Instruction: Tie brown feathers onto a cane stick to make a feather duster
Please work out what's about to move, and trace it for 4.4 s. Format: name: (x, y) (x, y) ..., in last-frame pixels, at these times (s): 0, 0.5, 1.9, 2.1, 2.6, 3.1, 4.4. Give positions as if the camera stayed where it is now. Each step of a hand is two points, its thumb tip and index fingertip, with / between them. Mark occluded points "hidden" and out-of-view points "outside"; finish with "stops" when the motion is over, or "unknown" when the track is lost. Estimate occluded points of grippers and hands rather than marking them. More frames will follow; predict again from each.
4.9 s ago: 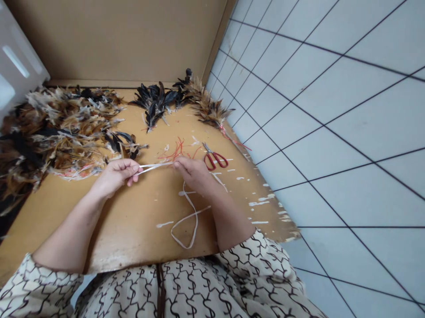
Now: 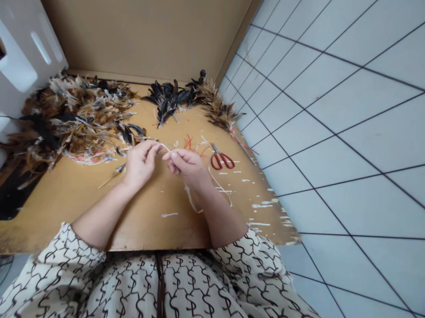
white plastic string: (167, 155) (143, 169) (171, 164) (170, 162) (151, 165) (150, 169) (170, 165)
left hand: (159, 145)/(162, 150) (137, 123)/(136, 134) (172, 168)/(181, 162) (166, 161)/(168, 167) (157, 137)/(157, 144) (149, 129)/(148, 141) (173, 166)/(182, 162)
right hand: (169, 152)/(163, 159) (149, 168)/(152, 177) (170, 163)/(171, 173) (172, 158)/(169, 169) (150, 164)/(152, 177) (142, 173)/(145, 178) (169, 161)/(169, 175)

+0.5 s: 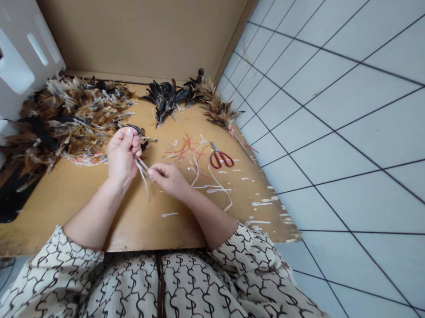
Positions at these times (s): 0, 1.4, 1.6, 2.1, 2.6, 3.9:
white plastic string: (142, 169) (170, 163) (169, 161) (150, 165) (149, 169) (169, 165)
left hand: (135, 123)/(134, 134) (171, 167)/(180, 161) (165, 161)/(167, 167) (155, 136)/(155, 144) (147, 129)/(146, 141) (172, 166)/(181, 161)
right hand: (148, 168)/(151, 177) (168, 162)/(170, 173) (170, 158)/(167, 168) (148, 164)/(151, 177) (140, 173)/(144, 178) (168, 160)/(168, 175)

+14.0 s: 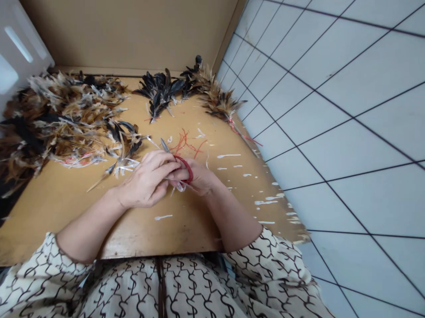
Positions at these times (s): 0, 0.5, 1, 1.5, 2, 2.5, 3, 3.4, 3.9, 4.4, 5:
white plastic string: (169, 179) (163, 175) (167, 177) (166, 149) (153, 139) (156, 140) (164, 146) (165, 148) (156, 141) (160, 143) (165, 152)
red-handled scissors: (179, 163) (176, 165) (177, 165) (198, 146) (180, 167) (182, 164) (190, 159) (191, 159) (179, 171) (181, 169) (192, 162)
left hand: (167, 181)/(184, 168) (158, 171)/(167, 152) (160, 176)/(172, 163) (162, 155)/(167, 160) (154, 145)/(159, 154) (156, 146)/(160, 156) (163, 154)/(163, 165) (167, 153)/(162, 170) (157, 147)/(156, 163) (162, 150)/(159, 167) (170, 157)/(163, 174)
right hand: (167, 178)/(172, 176) (168, 179)/(168, 175) (168, 177)/(172, 175) (192, 139)/(184, 153) (189, 157)/(168, 179) (192, 154)/(169, 175) (205, 141)/(179, 167) (212, 143)/(183, 164) (190, 163)/(172, 186) (189, 161)/(172, 184) (206, 152)/(185, 173)

